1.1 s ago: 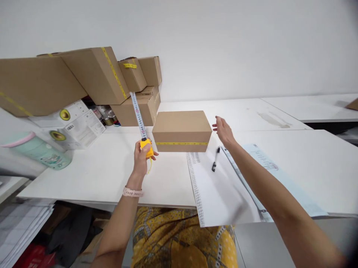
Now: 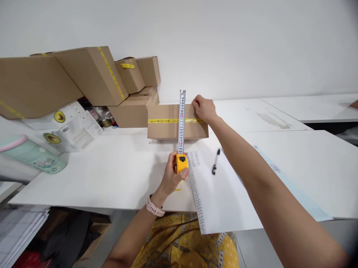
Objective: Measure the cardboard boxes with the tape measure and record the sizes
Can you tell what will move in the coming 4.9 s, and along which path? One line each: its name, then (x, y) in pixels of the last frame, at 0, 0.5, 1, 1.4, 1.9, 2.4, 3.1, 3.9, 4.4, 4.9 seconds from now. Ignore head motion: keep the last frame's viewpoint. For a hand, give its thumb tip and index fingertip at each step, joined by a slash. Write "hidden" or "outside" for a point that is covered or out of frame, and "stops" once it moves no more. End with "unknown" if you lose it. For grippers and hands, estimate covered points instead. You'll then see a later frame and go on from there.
yellow tape measure: (182, 164) (180, 163) (180, 164) (177, 164) (176, 165) (170, 191) (183, 235) (166, 128) (171, 116) (170, 116)
black and clear pen: (216, 162) (216, 162) (216, 162) (216, 162) (216, 162) (216, 162) (216, 162) (212, 163) (224, 156) (215, 151)
left hand: (190, 169)/(184, 156) (185, 164)/(182, 157) (185, 163)/(183, 158) (179, 162)/(182, 158) (178, 163)/(180, 158) (173, 199)/(176, 178) (190, 255)/(183, 209) (172, 134)/(165, 119) (180, 119)/(171, 111) (200, 169)/(199, 154)
right hand: (195, 101)/(192, 104) (186, 107)/(180, 99) (186, 105)/(179, 101) (186, 106)/(179, 101) (186, 106)/(179, 101) (190, 116)/(183, 109) (204, 149)/(200, 156) (213, 153)/(215, 148) (219, 147)/(216, 146) (215, 142)/(210, 150)

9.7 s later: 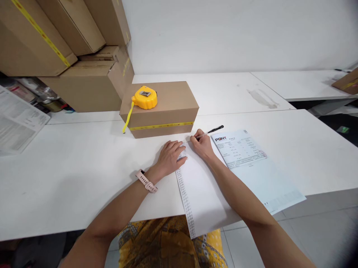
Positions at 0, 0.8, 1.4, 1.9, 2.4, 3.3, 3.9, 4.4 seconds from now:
black and clear pen: (206, 133) (207, 133) (207, 132) (208, 132) (209, 132) (208, 132) (208, 132) (210, 143)
right hand: (191, 138)/(196, 140) (192, 138)/(196, 139) (192, 138)/(196, 139) (193, 137)/(197, 139) (193, 137)/(197, 139) (193, 137)/(197, 139) (193, 138)/(197, 139) (205, 133)/(202, 131)

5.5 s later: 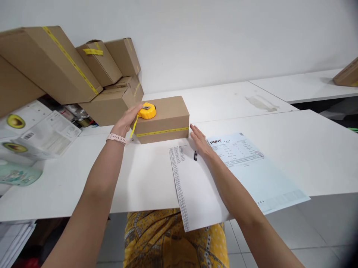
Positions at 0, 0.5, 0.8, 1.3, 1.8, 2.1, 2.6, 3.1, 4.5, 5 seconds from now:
yellow tape measure: (147, 111) (147, 111) (146, 122) (142, 130) (122, 127) (97, 124) (107, 124) (110, 124) (160, 158) (158, 160)
small cardboard box with yellow tape: (162, 119) (162, 129) (154, 132) stops
left hand: (143, 104)/(142, 106) (138, 117)/(139, 120) (153, 130)/(147, 114) (127, 131)/(144, 125) (104, 117)/(121, 120) (89, 116)/(99, 116) (100, 117)/(109, 117) (103, 118)/(114, 117) (152, 146)/(165, 144) (149, 152)/(162, 145)
right hand: (191, 132)/(189, 125) (195, 130)/(189, 139) (201, 130)/(195, 128) (155, 113)/(153, 131) (140, 112)/(150, 123) (183, 103)/(189, 108) (176, 111)/(183, 113) (175, 111)/(180, 117) (153, 105)/(154, 104) (154, 106)/(155, 111)

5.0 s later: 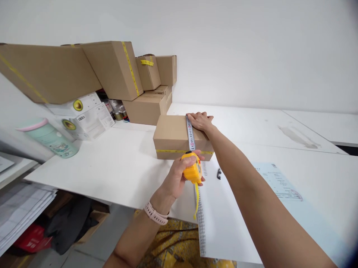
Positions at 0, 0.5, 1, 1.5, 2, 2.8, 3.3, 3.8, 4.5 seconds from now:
yellow tape measure: (192, 167) (192, 167) (159, 162) (145, 142) (171, 166) (191, 196) (194, 193) (185, 215) (194, 264)
small cardboard box with yellow tape: (182, 138) (182, 138) (182, 138) (187, 138) (191, 127) (189, 130) (189, 128) (187, 136) (183, 132)
left hand: (196, 158)/(201, 154) (197, 159)/(201, 153) (167, 164)/(161, 144) (148, 135)/(149, 130) (178, 172)/(180, 147) (197, 202)/(200, 177) (204, 202)/(203, 175) (197, 237)/(195, 190) outside/(197, 220)
right hand: (190, 114)/(188, 119) (191, 114)/(188, 116) (228, 109)/(220, 108) (219, 122)/(214, 120) (216, 105)/(210, 111) (206, 116)/(195, 108) (203, 116)/(195, 107) (201, 124)/(203, 116) (232, 152)/(222, 160)

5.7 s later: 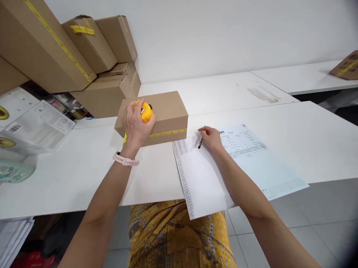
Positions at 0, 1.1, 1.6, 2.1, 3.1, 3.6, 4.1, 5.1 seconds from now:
black and clear pen: (201, 139) (205, 130) (203, 128) (201, 126) stops
left hand: (152, 117)/(145, 100) (187, 156)/(188, 145) stops
right hand: (202, 132)/(198, 132) (188, 130)/(192, 133) (187, 132)/(191, 133) stops

